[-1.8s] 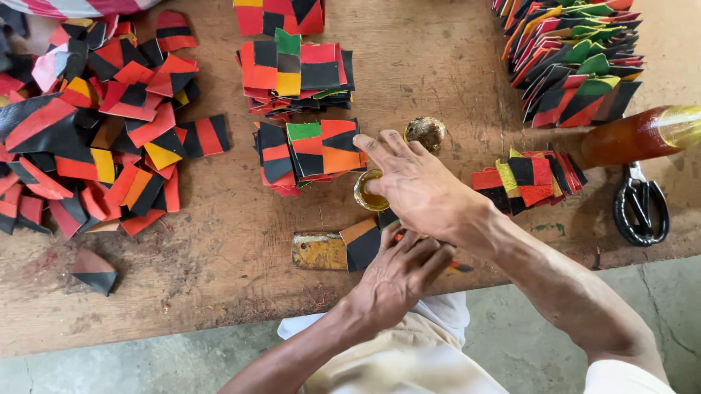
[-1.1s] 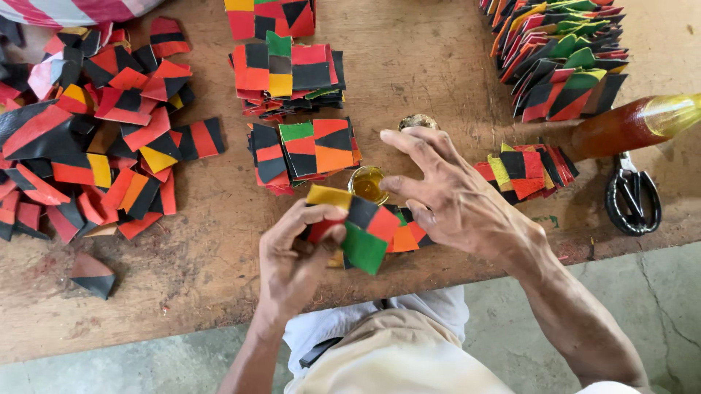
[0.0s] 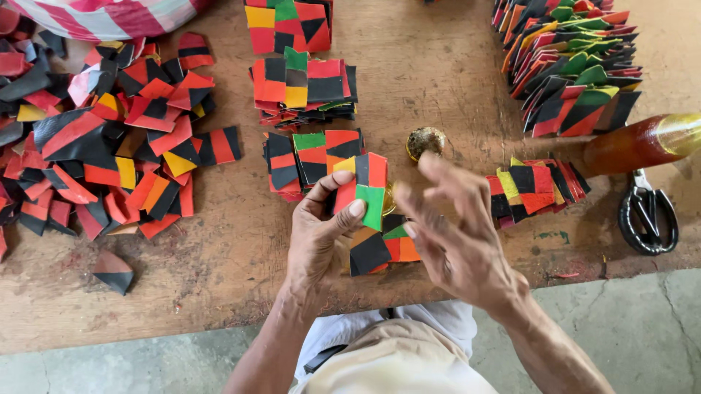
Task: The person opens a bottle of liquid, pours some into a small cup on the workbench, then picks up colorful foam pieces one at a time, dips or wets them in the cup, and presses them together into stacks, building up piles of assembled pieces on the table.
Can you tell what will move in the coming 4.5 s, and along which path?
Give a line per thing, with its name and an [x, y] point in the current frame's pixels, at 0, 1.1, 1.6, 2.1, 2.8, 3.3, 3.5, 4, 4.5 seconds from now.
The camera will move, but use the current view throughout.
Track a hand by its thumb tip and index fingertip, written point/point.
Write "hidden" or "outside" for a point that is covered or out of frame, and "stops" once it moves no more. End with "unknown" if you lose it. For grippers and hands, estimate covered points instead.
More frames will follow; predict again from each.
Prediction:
patchwork piece with green and yellow corners: [360, 190] [360, 183] [513, 228] [532, 191] [523, 190] stops
small brown and black piece: [368, 251] [368, 251] [368, 251] [368, 251] [368, 251] [369, 249] [371, 249] [356, 240] [361, 233]
left hand: [359, 203]/[348, 176] [355, 199]/[340, 165] [463, 258]/[488, 238] [500, 227]/[532, 208] [430, 280]/[454, 253] [368, 264]/[355, 232] [370, 262]/[361, 242] [353, 251]/[349, 240] [360, 248]/[355, 221]
right hand: [405, 227]/[395, 189] [400, 272]/[383, 256] [648, 234]/[672, 215] [631, 229]/[651, 212] [466, 243]/[454, 196] [396, 231]/[375, 198] [395, 225]/[378, 200] [412, 226]/[408, 197] [385, 283]/[379, 210]

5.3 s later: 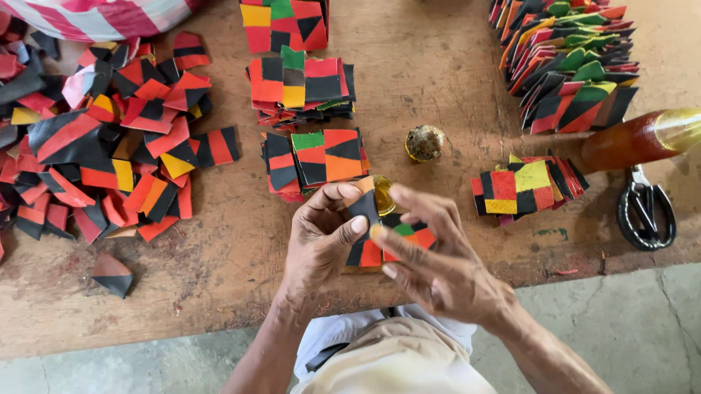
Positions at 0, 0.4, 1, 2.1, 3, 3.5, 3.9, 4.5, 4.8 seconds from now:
small brown and black piece: [363, 208] [411, 258] [522, 203] [533, 184] stops
orange, red, green and black patchwork piece: [411, 234] [411, 234] [411, 234] [430, 234] [427, 255] [383, 269] [324, 212] [353, 189] [357, 180]
left hand: [360, 223]/[353, 197] [407, 274]/[402, 227] [509, 231]/[516, 220] [418, 254]/[442, 213] [454, 296]/[462, 281] [361, 284]/[359, 256] [335, 229]/[326, 206] [365, 206]/[356, 174] [367, 195]/[356, 162]
right hand: [388, 267]/[380, 231] [432, 225]/[451, 161] [617, 215]/[666, 173] [513, 142]/[540, 90] [440, 218]/[404, 195] [412, 214]/[382, 200] [415, 217]/[392, 191] [409, 234]/[391, 173] [402, 226]/[391, 169]

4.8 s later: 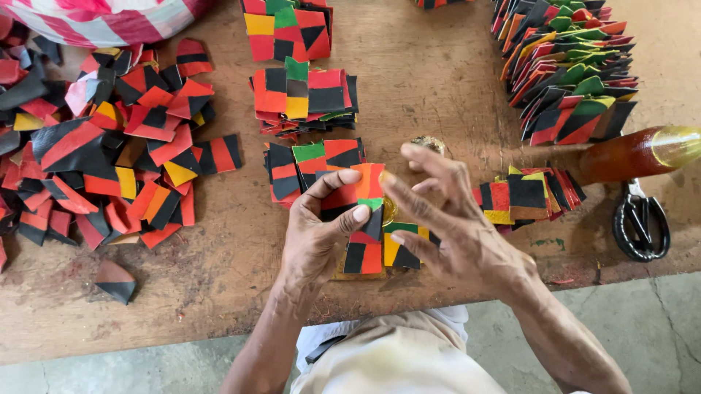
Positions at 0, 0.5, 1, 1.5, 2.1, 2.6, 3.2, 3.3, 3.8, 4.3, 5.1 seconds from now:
orange, red, green and black patchwork piece: [353, 197] [340, 180] [463, 253] [525, 222] [520, 208] [507, 199] stops
small red and black piece: [364, 256] [364, 256] [364, 256] [364, 256] [364, 256] [364, 256] [367, 255] [369, 258] [343, 233] [358, 202] [355, 176]
left hand: [363, 210]/[353, 176] [352, 192]/[341, 162] [429, 269]/[434, 264] [491, 247]/[524, 232] [481, 228]/[499, 221] [439, 287]/[459, 264] [374, 266]/[360, 235] [373, 264]/[364, 242] [339, 244]/[338, 234] [357, 213]/[358, 189] [353, 189]/[351, 163]
right hand: [397, 242]/[386, 189] [400, 237]/[372, 221] [571, 177]/[612, 128] [627, 197]/[660, 165] [617, 204]/[647, 171] [509, 224]/[514, 176] [396, 244]/[374, 207] [392, 241]/[371, 206] [419, 248]/[404, 216] [388, 251]/[376, 174] [392, 233]/[367, 213]

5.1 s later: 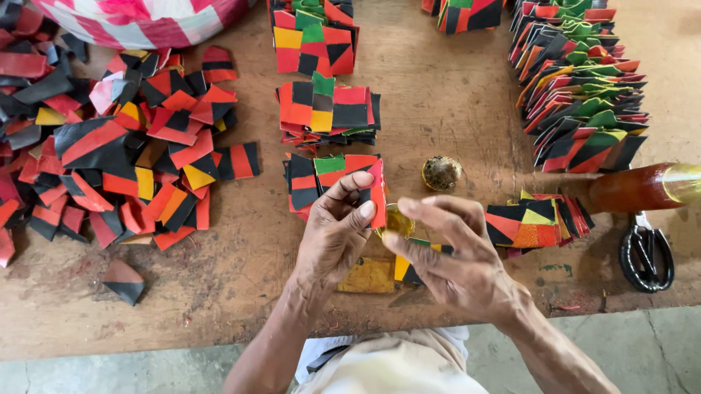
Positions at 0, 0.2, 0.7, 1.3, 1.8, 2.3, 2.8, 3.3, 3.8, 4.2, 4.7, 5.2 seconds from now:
small red and black piece: [373, 195] [383, 207] [475, 275] [544, 234] [538, 223] stops
yellow and black striped piece with green edge: [416, 264] [416, 264] [416, 264] [416, 264] [416, 264] [439, 269] [412, 323] [357, 257] [366, 223] [371, 219] [373, 202] [393, 233]
left hand: [369, 207]/[368, 181] [378, 217]/[379, 190] [453, 292]/[459, 285] [523, 257]/[534, 245] [498, 285]/[523, 262] [421, 286]/[436, 260] [401, 325]/[406, 310] [354, 262]/[346, 230] [362, 225]/[354, 195] [369, 218]/[360, 187] [368, 203]/[359, 176] [382, 229]/[364, 186]
right hand: [407, 253]/[387, 234] [403, 234]/[391, 194] [575, 214]/[618, 177] [648, 247]/[700, 219] [614, 242]/[659, 211] [470, 269]/[448, 224] [412, 256]/[386, 222] [430, 257]/[415, 229] [414, 277]/[414, 213] [407, 261]/[411, 210] [420, 243]/[404, 222] [440, 198]/[439, 159]

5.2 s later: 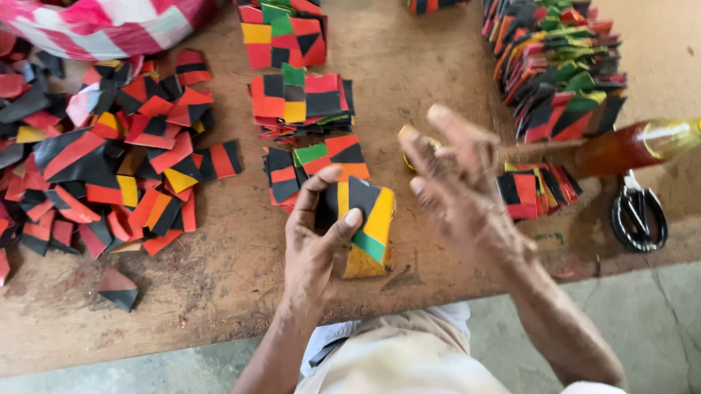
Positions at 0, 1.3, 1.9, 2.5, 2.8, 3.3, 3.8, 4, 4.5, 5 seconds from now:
yellow and black striped piece with green edge: [358, 217] [507, 204] [497, 189] stops
round crusty lid with yellow rim: [418, 155] [418, 155] [418, 155] [418, 155] [418, 155] [418, 155] [418, 155] [418, 155] [440, 144] [408, 172]
left hand: [354, 214]/[334, 174] [477, 231]/[496, 223] [455, 301]/[483, 285] [240, 157]/[234, 142] [251, 162]/[245, 150] [232, 166]/[248, 172] [235, 159]/[249, 162] [231, 152]/[247, 158] [224, 151]/[239, 155] [372, 259]/[327, 218]
right hand: [412, 180]/[400, 138] [611, 199]/[665, 161] [457, 188]/[484, 100] [417, 156]/[417, 97] [395, 140]/[400, 105] [394, 157]/[394, 132] [391, 157]/[389, 128] [396, 152]/[393, 125] [436, 148]/[459, 97] [401, 193]/[456, 109]

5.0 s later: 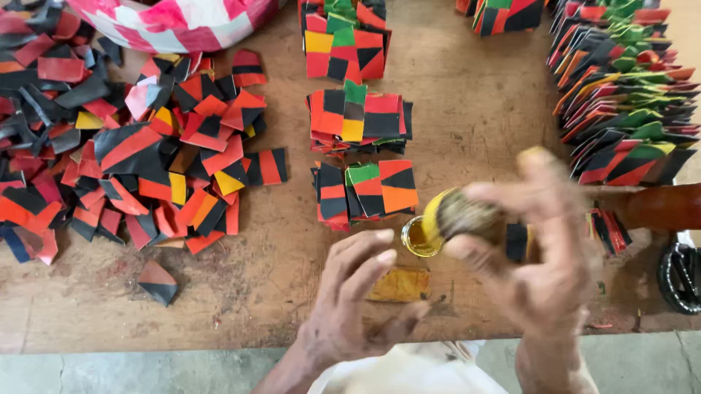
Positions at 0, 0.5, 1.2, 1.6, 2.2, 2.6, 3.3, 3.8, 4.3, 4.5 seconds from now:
round crusty lid with yellow rim: [464, 219] [270, 250] stops
small glass cup: [419, 236] [419, 236] [460, 234] [463, 228] [463, 228] [463, 228] [460, 232] [487, 213] stops
stack of patchwork pieces with orange and green top: [365, 192] [365, 192] [365, 192] [365, 192] [368, 188] [377, 204] [379, 210] [402, 214] stops
left hand: [415, 300]/[379, 258] [301, 254]/[253, 235] [301, 249]/[264, 216] [354, 189]/[299, 156] [362, 188]/[313, 162] [371, 202]/[326, 178] [369, 210]/[336, 170] [390, 215]/[358, 173] [366, 214]/[350, 182] [371, 228]/[358, 188]
right hand: [454, 239]/[526, 164] [426, 296]/[483, 176] [442, 249]/[491, 187] [456, 270]/[513, 180] [411, 181]/[424, 143] [415, 200]/[425, 157] [449, 249]/[479, 179] [470, 228]/[517, 167] [486, 254]/[487, 212] [474, 248]/[478, 213]

